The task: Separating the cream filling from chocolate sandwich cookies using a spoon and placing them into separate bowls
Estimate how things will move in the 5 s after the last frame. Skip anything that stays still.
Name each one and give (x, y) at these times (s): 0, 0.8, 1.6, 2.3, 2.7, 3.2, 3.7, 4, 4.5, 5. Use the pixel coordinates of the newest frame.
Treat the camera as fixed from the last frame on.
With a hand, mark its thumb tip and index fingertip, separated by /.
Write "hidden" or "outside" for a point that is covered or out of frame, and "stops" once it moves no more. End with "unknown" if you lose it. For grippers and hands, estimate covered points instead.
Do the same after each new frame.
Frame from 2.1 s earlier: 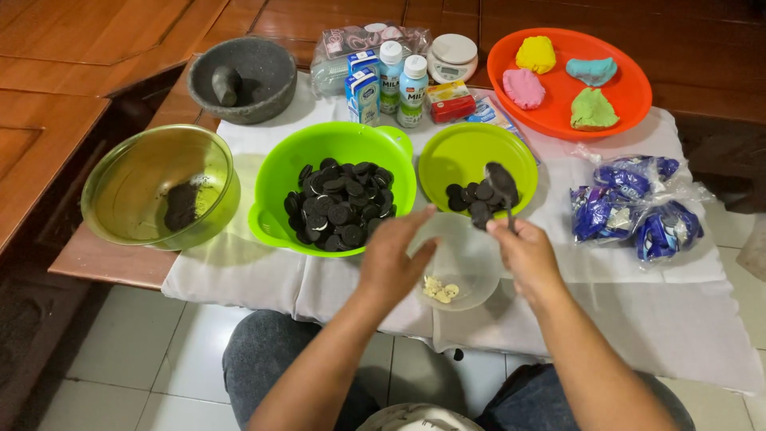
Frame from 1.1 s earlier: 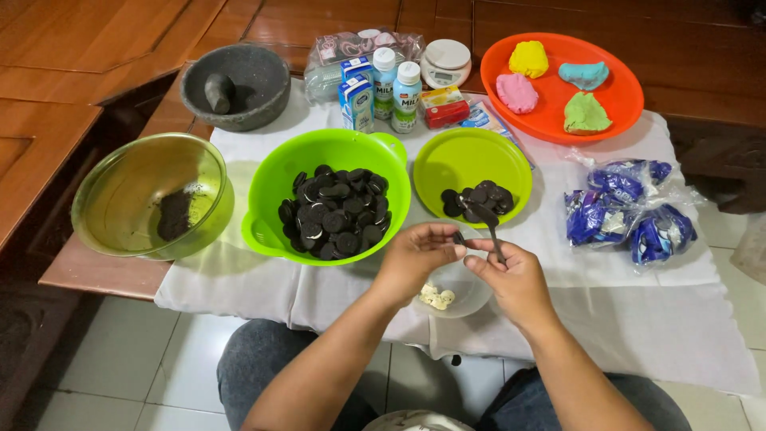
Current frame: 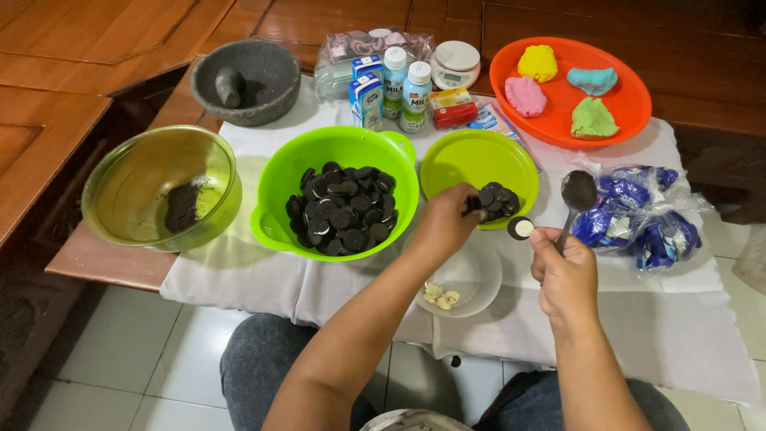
metal spoon: (573, 208) (504, 227) (470, 265) (497, 226) (525, 174) (539, 189) (486, 236) (490, 240) (514, 219) (529, 159)
chocolate sandwich cookie: (521, 229) (470, 262) (450, 254) (471, 252) hidden hidden hidden hidden hidden hidden
left hand: (479, 218)/(476, 195) (471, 282)/(468, 247) (449, 272)/(445, 251) (473, 281)/(459, 238) (388, 183)/(402, 161) (381, 173)/(386, 174) (453, 253)/(445, 252) (461, 259)/(453, 241) (456, 258)/(456, 241) (441, 263)/(440, 243)
right hand: (532, 232)/(536, 233) (488, 255)/(485, 269) (486, 293)/(469, 300) (482, 256)/(479, 259) (515, 198)/(519, 198) (520, 218)/(520, 208) (458, 269)/(467, 245) (463, 264)/(465, 250) (487, 239)/(487, 239) (514, 186)/(512, 186)

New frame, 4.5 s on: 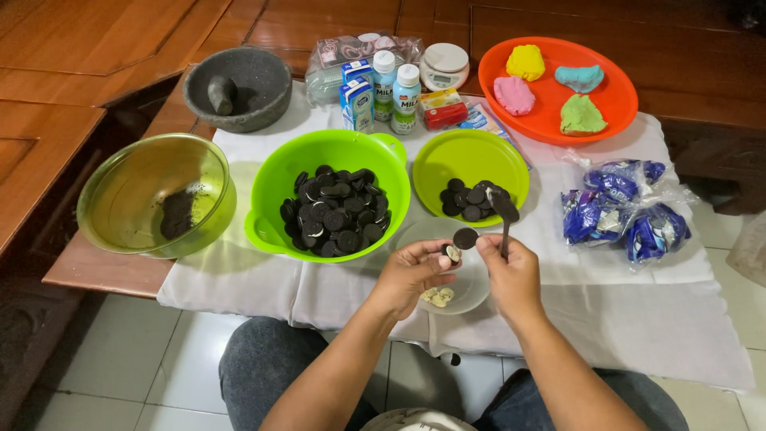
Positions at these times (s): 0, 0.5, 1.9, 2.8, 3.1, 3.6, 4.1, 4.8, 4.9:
metal spoon: (506, 219) (521, 159) (465, 260) (473, 246) (488, 234) (516, 159) (525, 159) (552, 181) (549, 179)
chocolate sandwich cookie: (451, 253) (437, 258) (448, 248) (466, 271) (467, 254) hidden hidden hidden hidden
left hand: (450, 261)/(449, 243) (435, 265)/(434, 246) (449, 263)/(443, 240) (460, 283)/(462, 242) (464, 273)/(461, 244) (464, 262)/(463, 253) (459, 256)/(459, 262) (443, 163)/(449, 153) (401, 148)/(404, 147)
right hand: (480, 240)/(480, 240) (507, 185)/(506, 186) (482, 281)/(467, 289) (490, 273)/(472, 279) (502, 260)/(478, 262) (502, 186)/(505, 193) (509, 186)/(516, 195) (530, 209)/(533, 213) (526, 209)/(530, 212)

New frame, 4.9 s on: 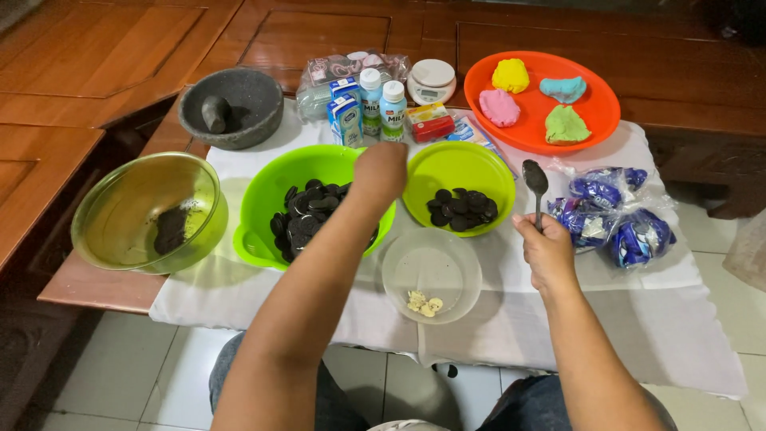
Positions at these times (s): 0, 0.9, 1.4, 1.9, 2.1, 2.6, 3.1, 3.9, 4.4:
metal spoon: (537, 190) (506, 204) (476, 234) (469, 238) (470, 241) (506, 194) (494, 191) (453, 263) (455, 267)
left hand: (392, 162)/(396, 161) (336, 180)/(337, 185) (437, 258)/(427, 262) (451, 265)/(443, 253) (450, 266)/(445, 255) (431, 262)/(436, 247) (429, 271)/(428, 252) (435, 276)/(431, 254) (436, 270)/(430, 244)
right hand: (516, 220)/(520, 223) (486, 234)/(491, 238) (452, 268)/(458, 252) (451, 272)/(452, 262) (449, 269)/(449, 262) (488, 225)/(488, 227) (507, 214)/(490, 220) (471, 294)/(457, 292) (473, 299)/(457, 297)

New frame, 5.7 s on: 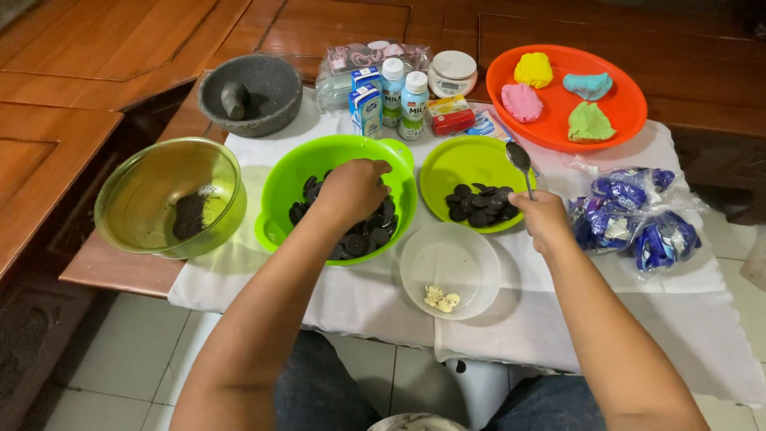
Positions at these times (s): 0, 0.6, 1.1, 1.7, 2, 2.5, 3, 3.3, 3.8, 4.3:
metal spoon: (523, 169) (529, 179) (515, 197) (489, 218) (481, 228) (522, 213) (574, 200) (556, 203) (495, 230) (488, 256)
chocolate sandwich cookie: hidden hidden (374, 168) (467, 233) (465, 240) (485, 228) (530, 218) (517, 224) (469, 264) (460, 262)
left hand: (381, 188)/(388, 172) (365, 191)/(357, 186) (388, 179)/(386, 170) (464, 236)/(462, 227) (457, 235)/(458, 234) (466, 240)/(470, 237) (461, 191)/(456, 189) (485, 203)/(490, 190) (461, 266)/(473, 254) (465, 279)/(460, 252)
right hand: (509, 196)/(513, 198) (517, 207)/(519, 213) (499, 228)/(501, 231) (473, 248)/(473, 237) (471, 254)/(470, 243) (495, 236)/(498, 233) (539, 227)/(541, 226) (525, 231)/(526, 235) (479, 268)/(479, 271) (504, 279)/(485, 287)

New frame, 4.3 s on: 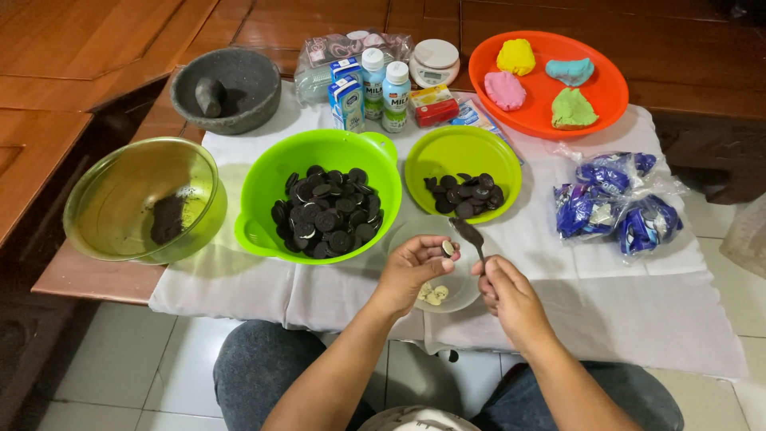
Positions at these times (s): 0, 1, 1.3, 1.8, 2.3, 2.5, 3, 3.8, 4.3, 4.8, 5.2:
metal spoon: (475, 241) (466, 243) (468, 240) (474, 235) (467, 247) (465, 248) (465, 266) (496, 253) (471, 233) stops
chocolate sandwich cookie: (448, 248) (451, 242) (460, 257) (463, 271) (458, 259) (459, 257) (454, 259) (445, 261) (439, 237) (443, 238) (457, 258)
left hand: (453, 265)/(447, 239) (450, 263)/(447, 238) (456, 274)/(456, 234) (457, 280)/(462, 236) (458, 276)/(458, 256) (458, 273)/(457, 256) (447, 262)/(448, 245) (438, 271)/(446, 257) (431, 241)/(436, 230) (440, 247)/(441, 226) (452, 269)/(453, 231)
right hand: (491, 263)/(473, 272) (484, 276)/(468, 279) (486, 270)/(470, 273) (491, 269)/(476, 269) (485, 272)/(475, 287) (484, 274)/(471, 286) (487, 288)/(476, 297) (517, 279)/(503, 275) (490, 252)/(470, 256) (490, 260)/(475, 264) (492, 259)/(475, 263)

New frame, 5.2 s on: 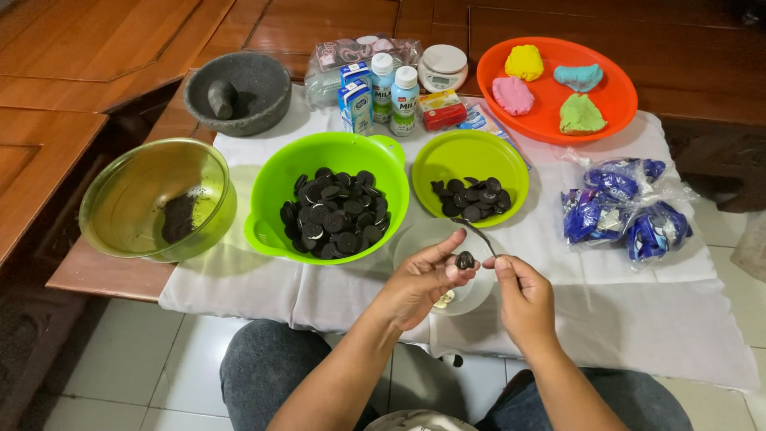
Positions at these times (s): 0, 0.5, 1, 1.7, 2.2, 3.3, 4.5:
metal spoon: (481, 235) (486, 222) (502, 170) (528, 148) (466, 216) (480, 227) (454, 247)
chocolate sandwich cookie: hidden hidden hidden hidden (448, 221) (457, 236) (433, 234)
left hand: (459, 271)/(460, 233) (469, 271)/(464, 231) (441, 209)/(442, 201) (375, 180)/(375, 181) (442, 219)/(440, 215) (452, 247)/(451, 235) (434, 249)/(428, 229)
right hand: (500, 262)/(483, 265) (487, 249)/(473, 245) (485, 206)/(487, 207) (523, 174)/(524, 176) (456, 241)/(462, 219) (473, 242)/(467, 240) (481, 278)/(469, 273)

